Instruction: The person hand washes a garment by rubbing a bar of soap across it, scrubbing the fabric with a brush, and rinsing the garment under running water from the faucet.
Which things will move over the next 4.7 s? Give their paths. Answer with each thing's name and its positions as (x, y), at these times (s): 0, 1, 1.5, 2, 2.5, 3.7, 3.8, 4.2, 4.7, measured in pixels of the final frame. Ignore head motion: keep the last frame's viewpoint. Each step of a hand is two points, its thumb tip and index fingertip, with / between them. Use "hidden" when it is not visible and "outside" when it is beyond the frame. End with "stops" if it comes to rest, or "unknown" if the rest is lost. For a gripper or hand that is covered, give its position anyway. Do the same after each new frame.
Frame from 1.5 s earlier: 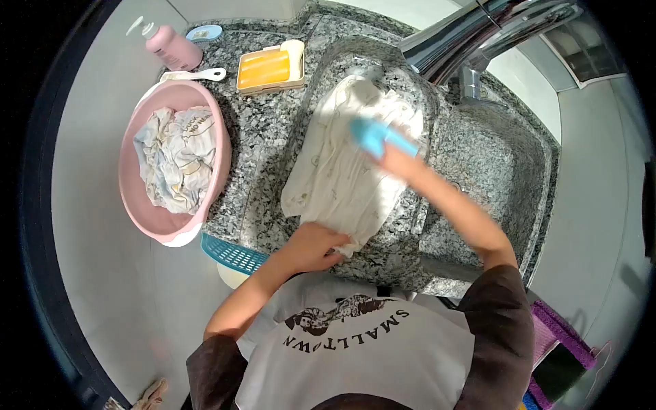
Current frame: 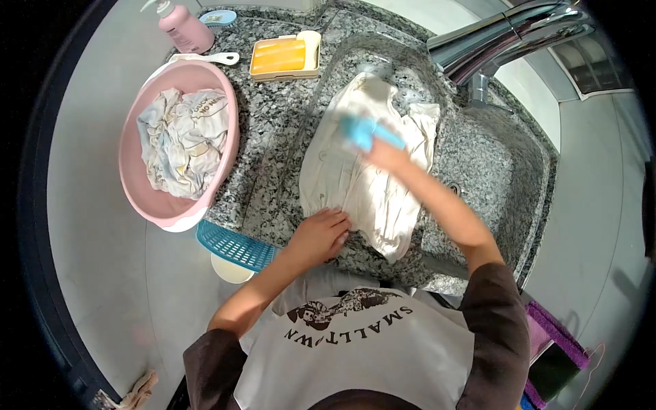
white patterned garment: (367, 174) (366, 164) (371, 166) (379, 163) (374, 167) (377, 162) (376, 167) (378, 165) (373, 169)
blue scrub brush with white bristles: (369, 132) (400, 106) (420, 124) (345, 149) (383, 95) (386, 94) (372, 132) (378, 128) (396, 157)
left hand: (343, 238)/(348, 222) (332, 226)/(338, 211) (339, 227)/(347, 219) (325, 235)/(337, 218) (322, 227)/(335, 215) (337, 211)/(334, 200) (337, 212)/(333, 202) (329, 206)/(327, 195) (331, 176)/(325, 167)
right hand: (354, 147)/(363, 123) (380, 119)/(396, 104) (401, 137)/(416, 123) (337, 155)/(335, 128) (360, 114)/(370, 97) (369, 106)/(374, 92) (362, 141)/(358, 122) (367, 142)/(368, 121) (380, 168)/(389, 146)

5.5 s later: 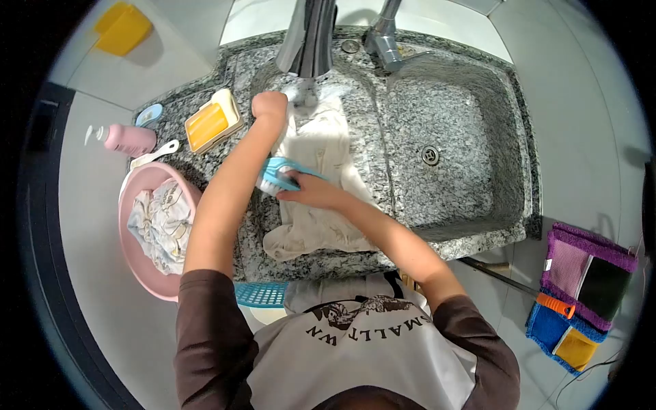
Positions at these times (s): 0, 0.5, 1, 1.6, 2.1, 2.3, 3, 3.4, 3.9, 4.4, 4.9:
white patterned garment: (320, 176) (312, 188) (311, 185) (306, 182) (302, 182) (305, 182) (303, 185) (304, 183) (316, 163) (311, 166) (310, 174)
blue scrub brush with white bristles: (285, 176) (377, 141) (332, 105) (302, 105) (287, 98) (323, 104) (318, 113) (329, 107) (379, 53) (334, 135) (336, 98)
left hand: (273, 108)/(274, 108) (304, 132)/(292, 127) (287, 112)/(282, 104) (265, 111)/(267, 86) (241, 116)/(243, 90) (230, 110)/(228, 87) (235, 108)/(233, 88) (235, 112)/(234, 94) (268, 92)/(265, 82) (354, 218)/(345, 211) (346, 251)/(337, 249)
right hand: (277, 196)/(284, 176) (363, 140)/(366, 137) (329, 88)/(316, 99) (304, 90)/(287, 102) (285, 96)/(282, 101) (314, 87)/(306, 94) (319, 100)/(299, 109) (330, 93)/(311, 102) (357, 60)/(359, 55) (327, 148)/(321, 122) (328, 124)/(323, 105)

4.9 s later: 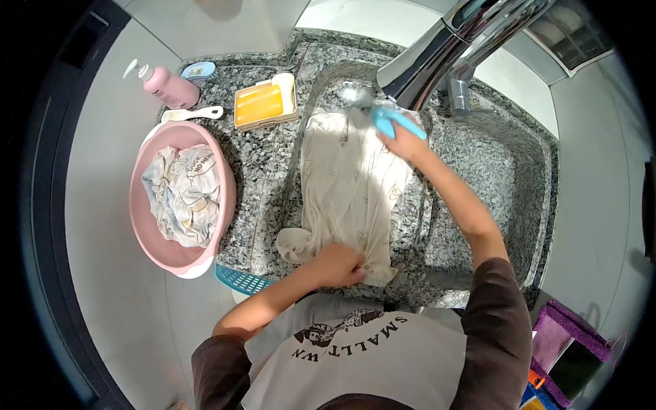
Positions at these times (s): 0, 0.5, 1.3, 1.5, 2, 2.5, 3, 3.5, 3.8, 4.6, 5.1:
white patterned garment: (348, 190) (348, 191) (350, 191) (359, 182) (364, 177) (364, 177) (363, 176) (362, 174) (363, 150) (366, 148) (364, 143)
blue scrub brush with white bristles: (395, 123) (368, 149) (414, 133) (454, 143) (514, 66) (507, 65) (506, 68) (519, 90) (522, 161) (487, 193) (457, 218)
left hand: (361, 274)/(352, 269) (359, 260)/(353, 250) (347, 228)/(341, 195) (369, 216)/(366, 183) (371, 205)/(367, 188) (374, 200)/(372, 184) (373, 201)/(372, 184) (370, 187)/(370, 173) (362, 147)/(359, 140) (363, 160)/(355, 135) (364, 168)/(360, 153)
right hand: (379, 145)/(380, 125) (356, 165)/(350, 149) (395, 144)/(405, 117) (430, 148)/(451, 119) (491, 56)/(515, 55) (483, 54)/(507, 55) (482, 56)/(502, 56) (497, 69)/(520, 74) (507, 149)/(522, 152) unknown

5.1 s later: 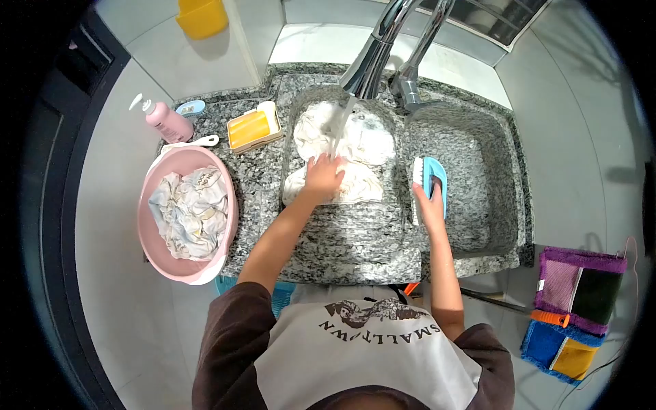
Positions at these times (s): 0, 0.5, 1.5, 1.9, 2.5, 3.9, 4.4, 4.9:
blue scrub brush with white bristles: (429, 187) (437, 195) (359, 143) (323, 131) stops
left hand: (344, 170)/(339, 160) (343, 131)/(340, 141) (332, 158)/(333, 161) (317, 189)/(317, 190) (316, 192)/(317, 192) (350, 124)/(348, 122) (332, 138)/(328, 128) (345, 132)/(339, 125)
right hand: (414, 183)/(430, 174) (421, 189)/(433, 183) (337, 152)/(349, 133) (317, 145)/(319, 126) (312, 157)/(323, 134) (348, 97)/(336, 100) (348, 103)/(341, 101) (340, 107)/(329, 107)

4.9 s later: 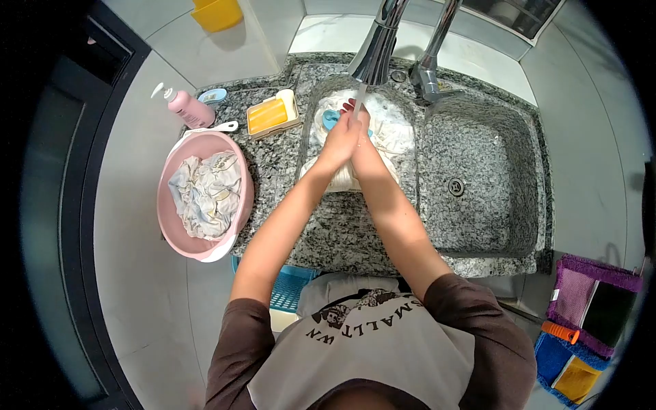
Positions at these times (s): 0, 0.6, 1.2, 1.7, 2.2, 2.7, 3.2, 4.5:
left hand: (359, 120)/(354, 112) (355, 98)/(359, 107) (352, 109)/(357, 111) (356, 112)/(361, 113) (347, 122)/(349, 124) (361, 108)/(362, 115) (372, 98)/(376, 114) (346, 124)/(347, 117)
right hand: (358, 95)/(347, 96) (356, 104)/(342, 106) (355, 94)/(346, 96) (359, 100)/(351, 100) (355, 95)/(347, 103) (365, 111)/(362, 121) (369, 108)/(367, 115) (354, 113)/(351, 107)

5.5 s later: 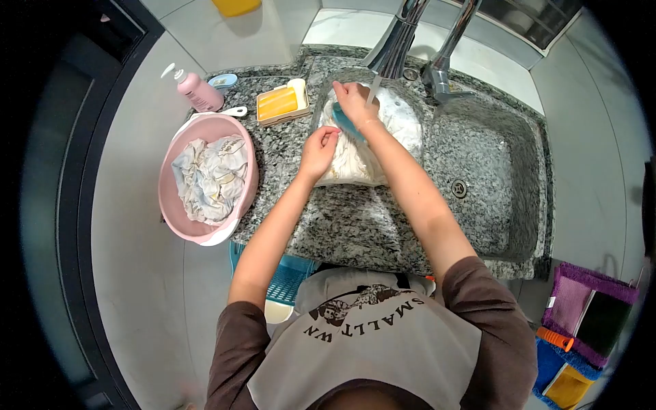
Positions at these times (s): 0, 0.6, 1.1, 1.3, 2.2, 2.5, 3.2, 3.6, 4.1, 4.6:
blue scrub brush with white bristles: (346, 121) (346, 121) (346, 121) (351, 115) (430, 155) (434, 166) (429, 166) (444, 178) (442, 184) (450, 190)
chrome pull-out faucet spray head: (393, 48) (393, 48) (393, 48) (393, 48) (393, 48) (393, 48) (389, 75) (339, 163) (347, 190) (371, 202)
left hand: (335, 134)/(338, 132) (374, 98)/(374, 105) (377, 98)/(369, 109) (350, 148)/(348, 137) (373, 110)/(374, 121) (373, 96)/(374, 101) (403, 75)/(393, 74) (351, 160)/(343, 156) (356, 187)/(353, 184) (378, 196)/(377, 194)
right hand: (335, 85)/(342, 96) (376, 122)/(374, 135) (355, 159)/(365, 137) (341, 132)/(352, 109) (419, 164)/(429, 151) (431, 164)/(438, 160) (434, 158)/(430, 158) (449, 171)/(445, 171) (450, 174)/(443, 172) (456, 179)/(450, 177)

